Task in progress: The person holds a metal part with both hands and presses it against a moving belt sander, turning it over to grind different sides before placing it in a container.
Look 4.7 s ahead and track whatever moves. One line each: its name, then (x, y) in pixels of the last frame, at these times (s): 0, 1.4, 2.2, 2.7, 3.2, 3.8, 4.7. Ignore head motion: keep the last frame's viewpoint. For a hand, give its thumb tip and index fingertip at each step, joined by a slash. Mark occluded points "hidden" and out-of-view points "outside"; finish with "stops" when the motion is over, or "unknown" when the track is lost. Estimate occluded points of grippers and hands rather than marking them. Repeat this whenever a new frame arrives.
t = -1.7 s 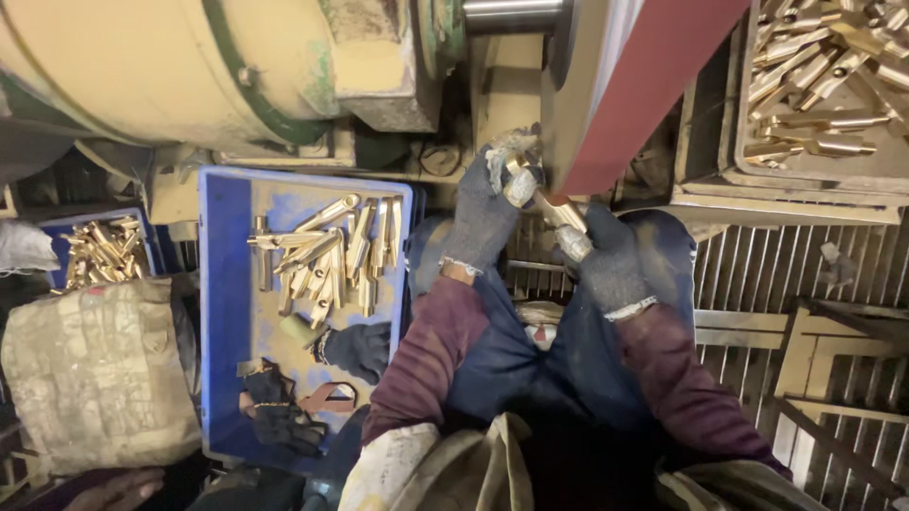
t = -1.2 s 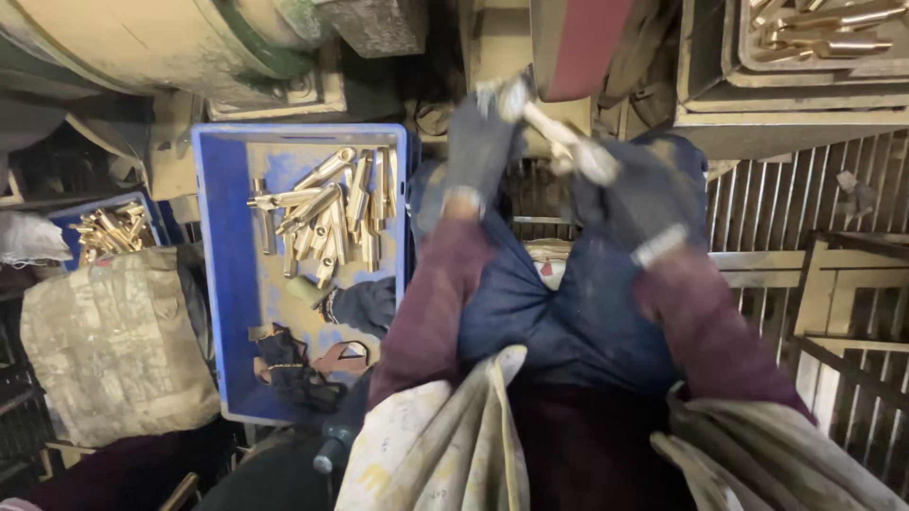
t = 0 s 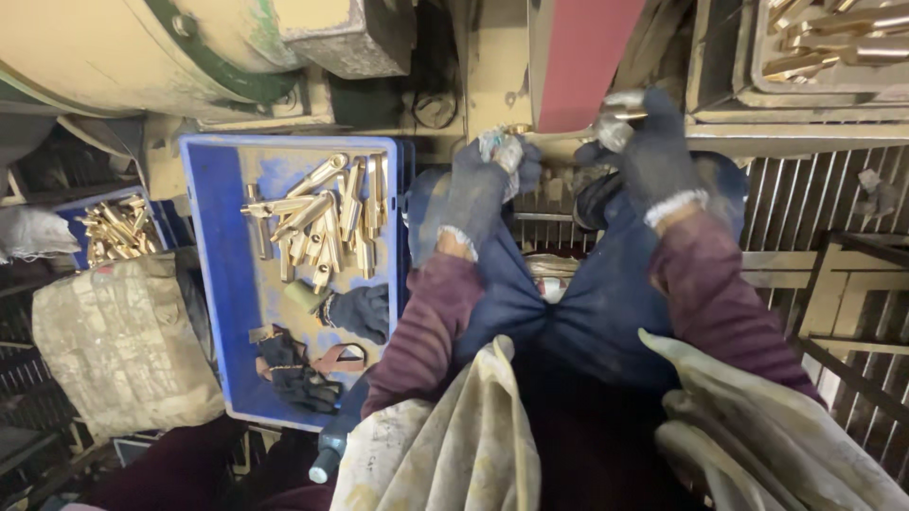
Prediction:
brass rod with flattened end: (589, 119) (586, 142) (606, 158) (598, 266) (551, 195) (570, 227) (552, 193)
left hand: (517, 142)/(526, 139) (536, 145)/(545, 151) (553, 170)/(561, 173) (543, 261)/(554, 223) (534, 171)/(545, 151) (551, 204)/(547, 180) (539, 164)/(549, 160)
right hand: (607, 126)/(615, 107) (603, 161)/(620, 131) (617, 182)/(657, 141) (600, 284)/(613, 251) (529, 235)/(519, 193) (547, 262)/(549, 231) (535, 200)/(526, 197)

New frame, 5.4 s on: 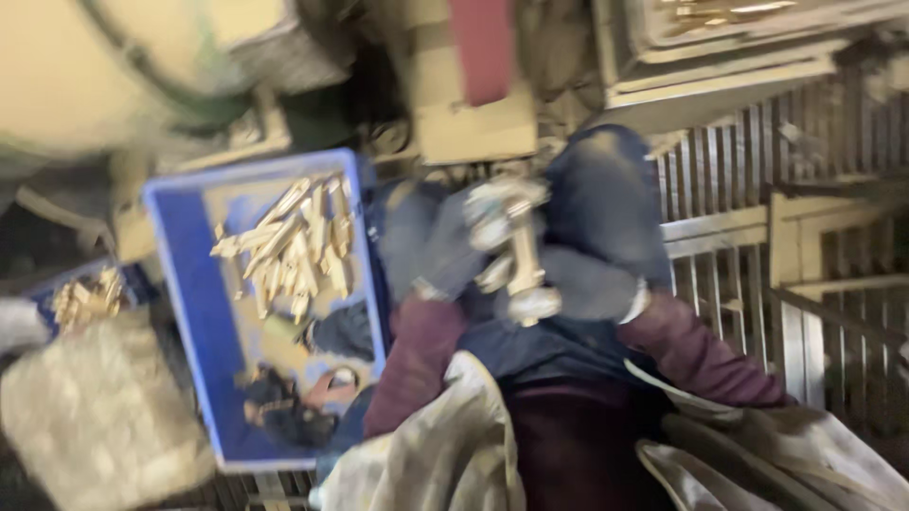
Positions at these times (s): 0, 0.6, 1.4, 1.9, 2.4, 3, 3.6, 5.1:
brass rod with flattened end: hidden hidden (497, 207) (520, 206) (464, 127) (529, 170) (509, 102) (520, 100)
left hand: (490, 220)/(504, 202) (289, 221)/(272, 222) (556, 161)/(555, 132) (483, 202)/(475, 161) (432, 88)/(426, 78) (465, 157)/(457, 156) (453, 135)/(450, 117) (465, 107)/(477, 113)
right hand: (513, 306)/(500, 288) outside (557, 182)/(547, 166) (540, 233)/(554, 195) (485, 156)/(482, 128) (550, 187)/(546, 161) (529, 104)/(526, 74) (539, 83)/(539, 80)

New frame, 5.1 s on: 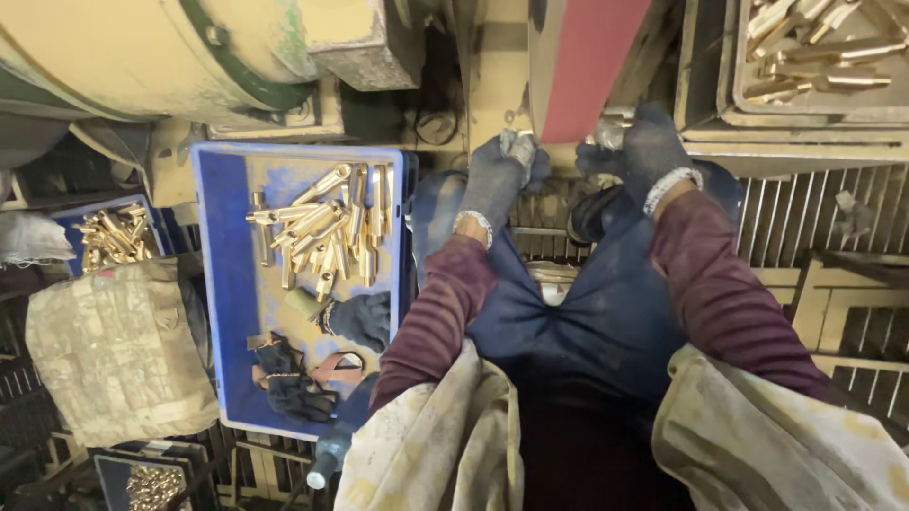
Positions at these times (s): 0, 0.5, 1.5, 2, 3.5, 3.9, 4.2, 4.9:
brass rod with flattened end: (585, 138) (585, 125) (613, 308) (556, 188) (566, 311) (558, 173) (540, 192) (491, 311)
left hand: (528, 135)/(538, 143) (537, 135)/(546, 138) (552, 290)/(556, 242) (543, 165)/(548, 143) (556, 258)/(573, 232) (546, 162)/(547, 137) (524, 164)/(539, 164) (491, 274)/(484, 254)
right hand: (608, 123)/(607, 119) (613, 150)/(632, 104) (675, 278)/(656, 259) (539, 231)/(529, 195) (537, 327)/(537, 279) (531, 212)/(531, 169) (547, 208)/(543, 211) (546, 363)/(526, 307)

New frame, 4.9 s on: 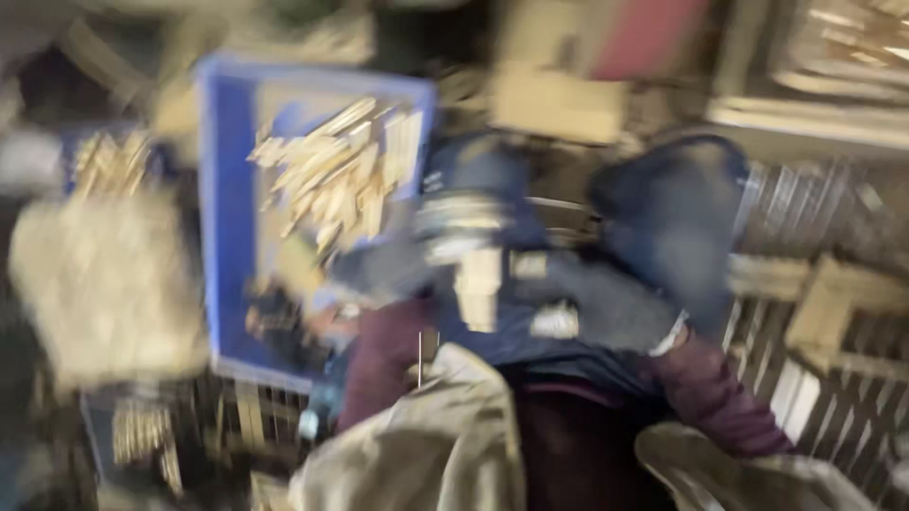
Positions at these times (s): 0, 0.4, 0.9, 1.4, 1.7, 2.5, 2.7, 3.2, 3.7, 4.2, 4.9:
brass rod with flattened end: (479, 277) hidden hidden hidden hidden (342, 253) stops
brass rod with flattened end: hidden hidden outside (758, 162) (512, 160) (541, 131) (521, 141) (600, 188) (586, 135) (601, 99) (591, 130)
left hand: (479, 241)/(472, 222) (326, 195)/(309, 205) (348, 194)/(332, 197) (508, 197)/(514, 180) (585, 193)/(589, 179) (517, 112)/(503, 74) (497, 103)/(493, 82) (533, 189)/(526, 153) (520, 168)/(524, 139) (521, 117)/(529, 114) (532, 147)/(534, 133)
right hand: (537, 328)/(516, 273) outside outside (660, 188)/(659, 184) (570, 181)/(577, 163) (550, 172)/(553, 140) (534, 172)/(536, 145) (642, 200)/(627, 175) (613, 147)/(625, 117) (603, 95)/(599, 84) (610, 129)/(623, 100)

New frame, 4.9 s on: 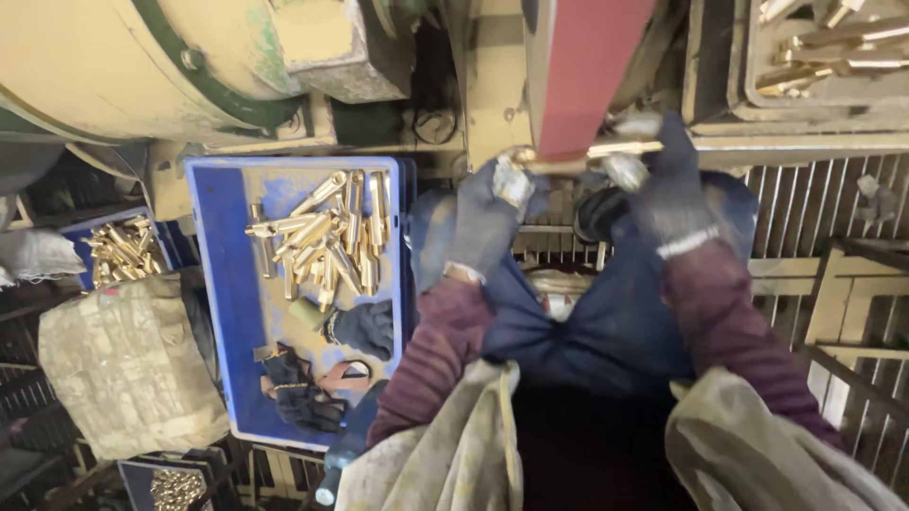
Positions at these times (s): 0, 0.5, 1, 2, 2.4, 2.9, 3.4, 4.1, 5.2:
brass rod with flattened end: (585, 153) (607, 149) (612, 155) (575, 263) (556, 199) (574, 199) (587, 334) (554, 181) hidden
left hand: (525, 170)/(529, 155) (541, 165)/(548, 157) (555, 167)/(561, 166) (553, 241)/(553, 200) (538, 170)/(546, 153) (547, 176)/(551, 153) (565, 303)/(580, 272) (538, 151)/(549, 149) (363, 213)/(363, 210)
right hand: (605, 153)/(619, 125) (623, 147)/(641, 120) (623, 166)/(656, 133) (579, 296)/(578, 240) (539, 236)/(527, 198) (554, 248)/(554, 214) (562, 326)/(562, 285) (520, 206)/(516, 188) (828, 22)/(819, 1)

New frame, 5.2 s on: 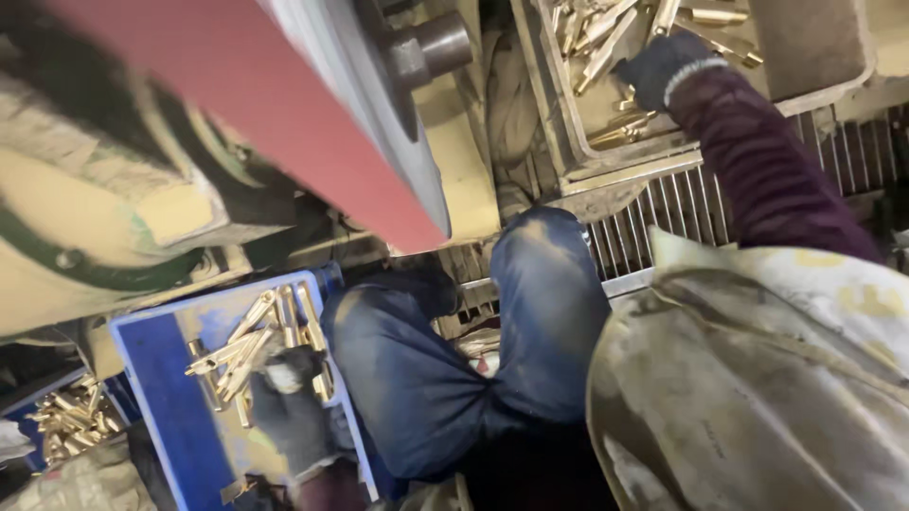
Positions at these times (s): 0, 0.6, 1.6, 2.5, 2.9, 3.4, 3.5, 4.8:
brass rod with flattened end: (663, 20) (533, 355) (420, 251) (469, 232) (465, 209) (482, 204) (477, 224) (483, 222)
left hand: (288, 356)/(292, 349) (383, 408)/(381, 385) (390, 220)/(391, 213) (416, 271)/(414, 256) (410, 246)/(413, 238) (420, 235)/(429, 230) (432, 252)/(426, 232) (446, 243)/(456, 243)
right hand: (642, 83)/(631, 68) (552, 325)/(532, 334) (431, 278)/(435, 265) (482, 236)/(488, 211) (479, 216)/(479, 193) (478, 213)/(478, 197) (490, 224)/(499, 196) (500, 233)/(511, 195)

